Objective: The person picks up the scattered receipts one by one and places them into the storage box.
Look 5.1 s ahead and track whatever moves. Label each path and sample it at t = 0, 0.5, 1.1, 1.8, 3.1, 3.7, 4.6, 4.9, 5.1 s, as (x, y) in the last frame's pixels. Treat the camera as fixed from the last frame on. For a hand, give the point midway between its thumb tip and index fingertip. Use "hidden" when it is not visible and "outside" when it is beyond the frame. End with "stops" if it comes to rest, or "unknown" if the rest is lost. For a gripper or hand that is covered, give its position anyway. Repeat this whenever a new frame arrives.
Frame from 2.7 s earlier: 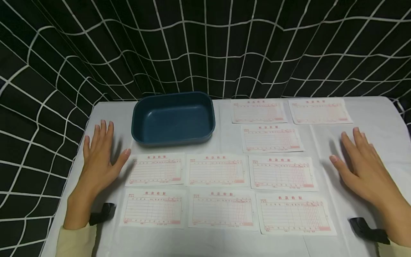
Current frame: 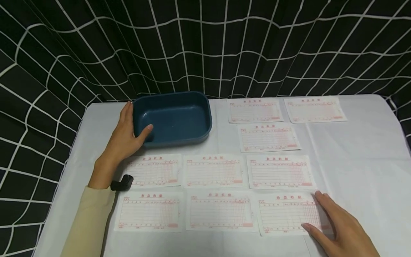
white receipt with red print: (293, 213) (293, 214) (296, 211) (292, 201) (287, 172) (253, 147) (218, 119) (204, 115) (194, 116)
right hand: (308, 202) (312, 203) (316, 204) (316, 199) (316, 165) (282, 142) (248, 113) (235, 109) (226, 109)

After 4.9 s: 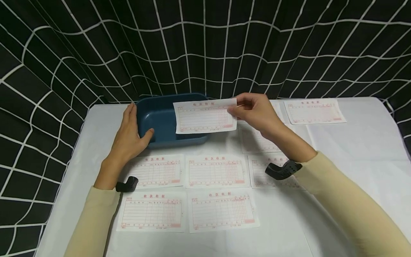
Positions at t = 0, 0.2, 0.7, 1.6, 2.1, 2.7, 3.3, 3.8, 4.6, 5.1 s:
white receipt with red print: (205, 116) (196, 117) (186, 120) (176, 127) (174, 131) stops
right hand: (236, 110) (227, 110) (212, 110) (200, 113) (206, 112) (227, 122) (249, 138) (274, 151) (290, 159) (293, 161)

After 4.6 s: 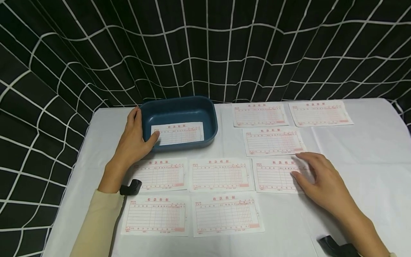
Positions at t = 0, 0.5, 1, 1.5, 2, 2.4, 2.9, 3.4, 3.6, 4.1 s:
white receipt with red print: (281, 175) (282, 176) (283, 176) (283, 176) (284, 177) (291, 173) (292, 175) (292, 180) (291, 176) (283, 157)
right hand: (295, 162) (298, 164) (300, 164) (301, 163) (304, 166) (312, 165) (314, 165) (314, 165) (313, 161) (310, 142)

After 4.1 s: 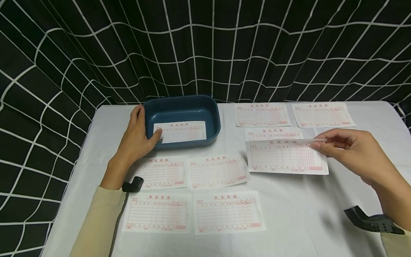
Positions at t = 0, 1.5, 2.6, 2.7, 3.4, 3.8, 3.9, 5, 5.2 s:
white receipt with red print: (288, 156) (205, 119) (190, 125) (187, 128) stops
right hand: (312, 143) (233, 106) (213, 110) (216, 110) (234, 120) (237, 130) (238, 133) (236, 158) (236, 157)

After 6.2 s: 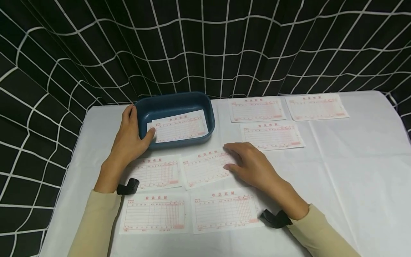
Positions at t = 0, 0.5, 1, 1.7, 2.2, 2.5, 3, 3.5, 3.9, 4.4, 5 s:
white receipt with red print: (211, 168) (210, 168) (211, 168) (215, 164) (218, 155) (218, 144) (202, 124) (180, 115) (166, 120) (169, 128) (169, 128)
right hand: (233, 153) (233, 154) (234, 153) (240, 154) (245, 144) (246, 136) (238, 119) (210, 113) (195, 114) (189, 105) (203, 124)

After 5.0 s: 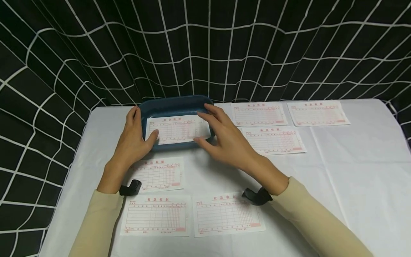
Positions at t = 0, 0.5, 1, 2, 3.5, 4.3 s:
right hand: (207, 127) (222, 148) (233, 170) (249, 201) (249, 199) (252, 202)

